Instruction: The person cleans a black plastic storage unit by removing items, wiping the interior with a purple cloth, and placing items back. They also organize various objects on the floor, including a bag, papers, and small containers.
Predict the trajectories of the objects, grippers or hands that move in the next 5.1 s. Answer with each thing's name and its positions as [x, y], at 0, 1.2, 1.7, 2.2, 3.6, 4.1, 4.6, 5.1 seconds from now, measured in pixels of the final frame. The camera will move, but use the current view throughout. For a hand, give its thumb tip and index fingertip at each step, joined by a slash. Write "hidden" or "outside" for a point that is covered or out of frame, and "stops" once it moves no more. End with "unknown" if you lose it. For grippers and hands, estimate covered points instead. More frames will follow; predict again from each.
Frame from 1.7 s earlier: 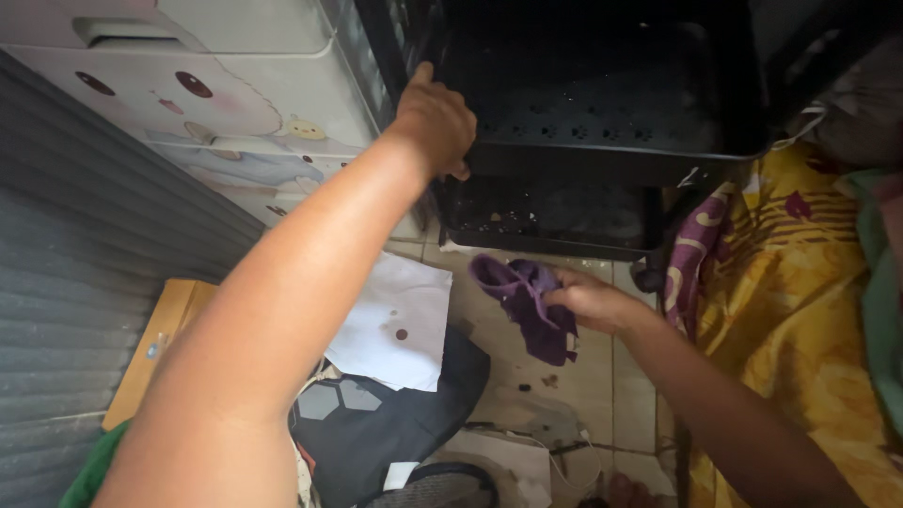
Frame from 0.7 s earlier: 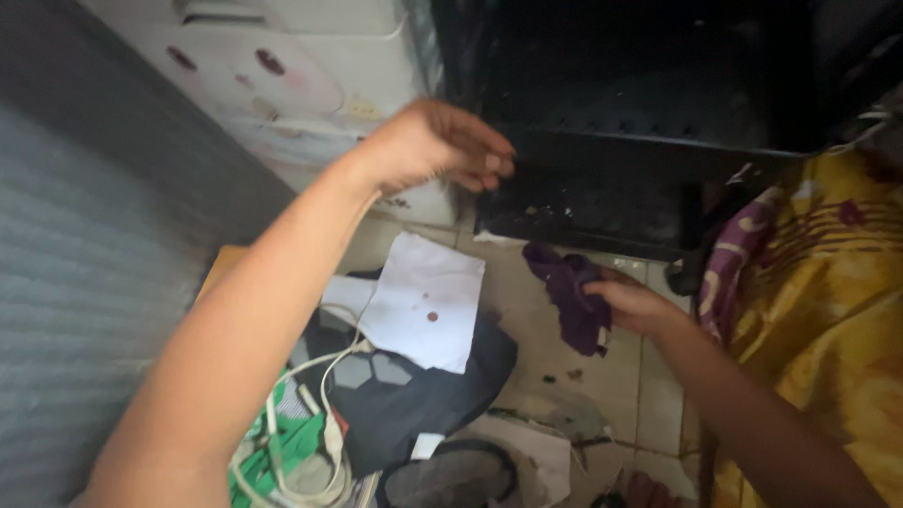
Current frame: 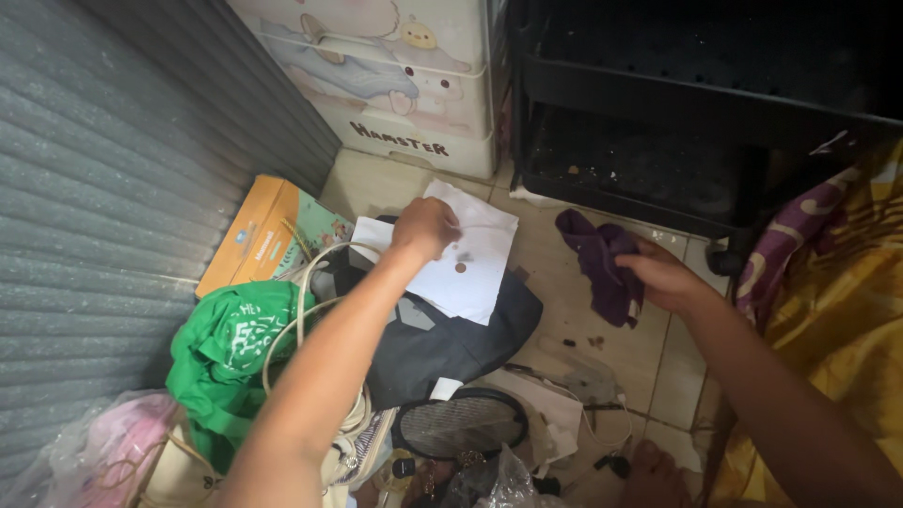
purple cloth: [602, 265] [573, 238] [563, 234] [567, 260] hidden hidden [564, 165] hidden
left hand: [459, 231]/[452, 230] [536, 225]/[524, 231] [516, 171]/[508, 207] [510, 177]/[504, 184] [563, 177]/[550, 155] [558, 175]/[549, 161] [560, 174]/[546, 157] [559, 187]/[547, 168]
right hand: [615, 259]/[602, 237] [609, 231]/[609, 249] [621, 214]/[617, 233] [623, 241]/[610, 232] [694, 146]/[699, 134] [564, 105]/[565, 95] [575, 166]/[551, 160] [698, 142]/[690, 119]

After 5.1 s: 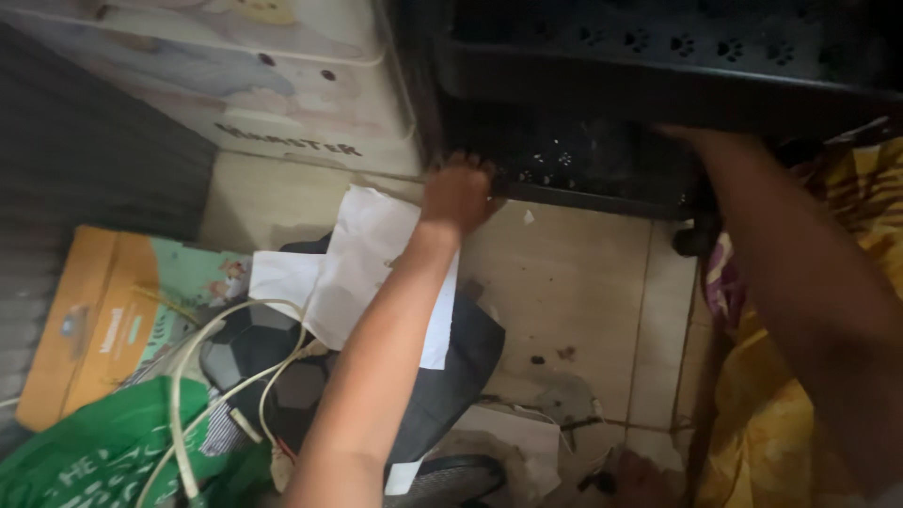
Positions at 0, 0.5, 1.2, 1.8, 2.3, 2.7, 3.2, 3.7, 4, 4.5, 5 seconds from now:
purple cloth: hidden hidden [528, 151] [541, 137] [538, 157] [536, 174] [548, 177] [563, 181] [543, 274] [606, 228] [589, 171]
left hand: [504, 193]/[488, 169] [504, 192]/[491, 171] [503, 192]/[489, 133] [504, 192]/[491, 170] [506, 197]/[487, 172] [506, 198]/[497, 150] [507, 199]/[493, 129] [477, 205]/[478, 176] [484, 166]/[484, 170] [480, 174]/[478, 177] [488, 191]/[499, 171]
right hand: [660, 121]/[650, 90] [669, 165]/[656, 131] [533, 118]/[519, 125] [567, 166]/[570, 150] [592, 120]/[582, 99] [500, 145]/[499, 123] [488, 148]/[482, 146] [569, 151]/[553, 158] [551, 283]/[541, 262] [589, 245]/[605, 230] [582, 183]/[573, 166]

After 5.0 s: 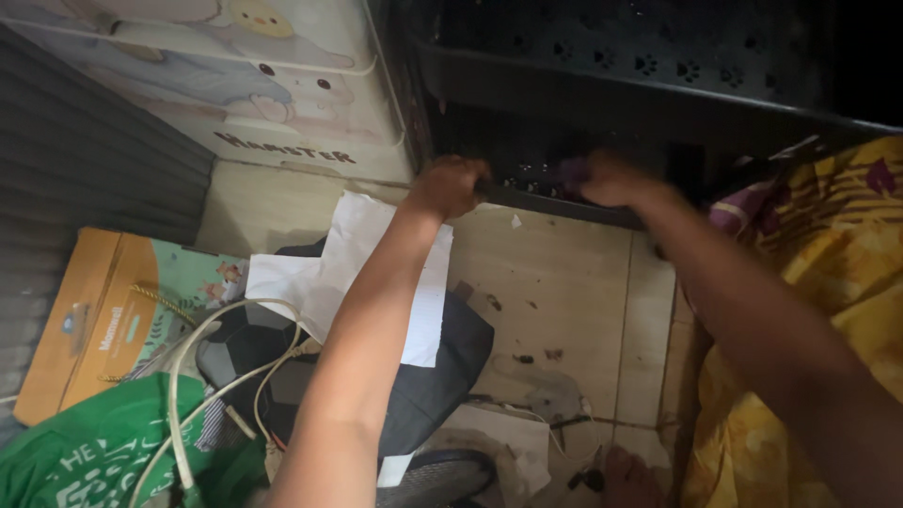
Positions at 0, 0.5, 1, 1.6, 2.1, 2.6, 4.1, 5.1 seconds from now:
purple cloth: [573, 174] [469, 147] [513, 300] [546, 295] [558, 334] [634, 163] hidden [533, 271]
left hand: [477, 193]/[487, 174] [465, 235]/[465, 230] [450, 235]/[447, 220] [477, 230]/[475, 223] [452, 251]/[452, 227] [472, 203]/[452, 172] [477, 190]/[451, 166] [464, 191]/[458, 157]
right hand: [566, 185]/[559, 170] [457, 146]/[488, 133] [501, 275]/[509, 243] [533, 256]/[535, 261] [541, 289]/[545, 278] [630, 129]/[646, 110] [492, 107]/[502, 99] [570, 255]/[548, 250]

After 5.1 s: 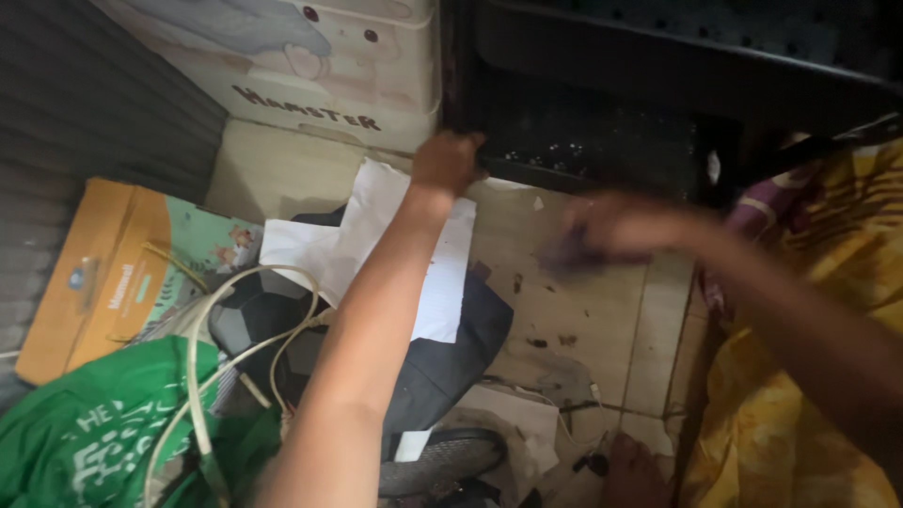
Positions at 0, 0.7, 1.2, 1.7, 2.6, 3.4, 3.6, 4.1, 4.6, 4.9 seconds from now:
purple cloth: [571, 251] [579, 252] [664, 139] [512, 150] [558, 290] [541, 407] stops
left hand: [484, 175]/[480, 140] [481, 164]/[483, 151] [481, 169]/[475, 155] [478, 174]/[471, 162] [498, 284]/[502, 241] [487, 354]/[491, 309] [485, 430]/[486, 371] [474, 465]/[465, 433] [530, 348]/[512, 272] [458, 249]/[524, 210]
right hand: [591, 243]/[567, 237] [587, 284]/[570, 246] [652, 163]/[651, 140] [498, 139]/[488, 141] [549, 262]/[548, 248] [526, 335]/[531, 310] [522, 403]/[519, 397] [506, 363]/[509, 358] [595, 283]/[524, 251] [528, 304]/[502, 222]

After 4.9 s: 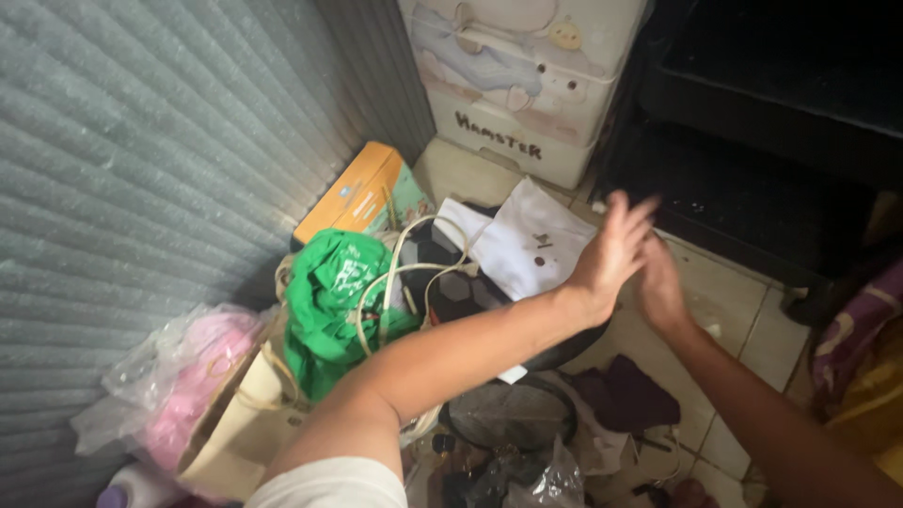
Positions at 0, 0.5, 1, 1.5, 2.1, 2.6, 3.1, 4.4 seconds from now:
green fabric bag: [343, 303] [343, 303] [343, 303] [343, 303] [354, 331] [389, 286] [381, 228] [457, 208]
beige quilted handbag: [420, 416] [420, 416] [420, 416] [420, 416] [420, 416] [420, 416] [420, 416] [373, 322]
left hand: [615, 201]/[656, 203] [596, 211]/[627, 226] [378, 360]/[390, 348] outside [167, 497]/[93, 503] outside outside outside
right hand: [654, 237]/[640, 205] [614, 250]/[614, 215] [568, 293]/[561, 270] [413, 300]/[380, 269] [370, 354]/[345, 316] [408, 293]/[393, 251] [415, 219]/[386, 162] [410, 322]/[417, 307]

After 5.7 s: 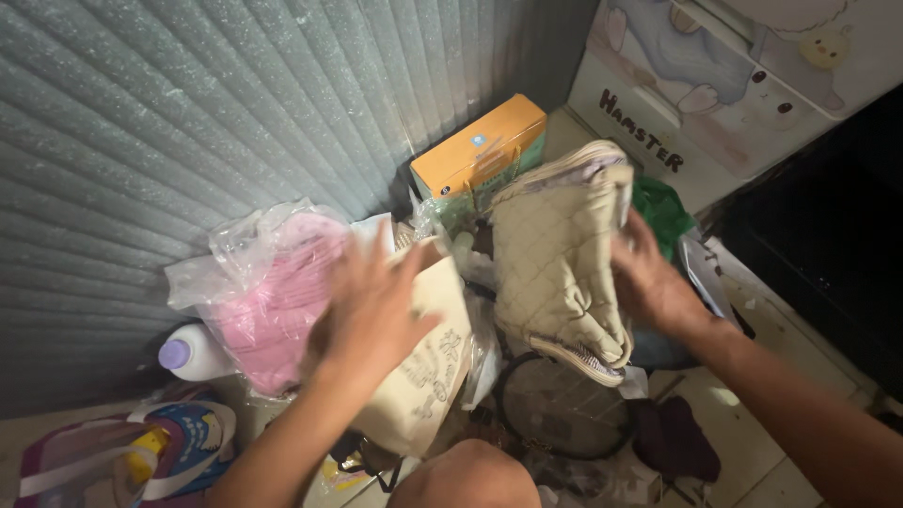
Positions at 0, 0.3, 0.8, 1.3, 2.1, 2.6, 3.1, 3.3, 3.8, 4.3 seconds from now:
beige quilted handbag: [562, 261] [559, 264] [544, 262] [529, 287] [487, 299] [504, 309] [515, 307] [517, 303] [517, 307] [516, 313]
paper bag with cactus print: [409, 360] [376, 415] [311, 457] [256, 446] stops
left hand: [441, 318]/[419, 234] [352, 412]/[345, 366] [255, 480]/[232, 446] [474, 369]/[436, 296] [425, 289]/[420, 263] [451, 269]/[448, 247] [484, 272]/[478, 256] [492, 277]/[474, 289] [474, 259]/[465, 265] [481, 273]/[474, 263]
right hand: [611, 292]/[594, 240] [617, 232]/[626, 210] [567, 261]/[579, 231] [583, 226]/[559, 238] [554, 293]/[548, 256] [513, 333]/[523, 291] [502, 348]/[507, 314] [503, 333]/[497, 306] [502, 347]/[483, 329] [551, 277]/[559, 198]

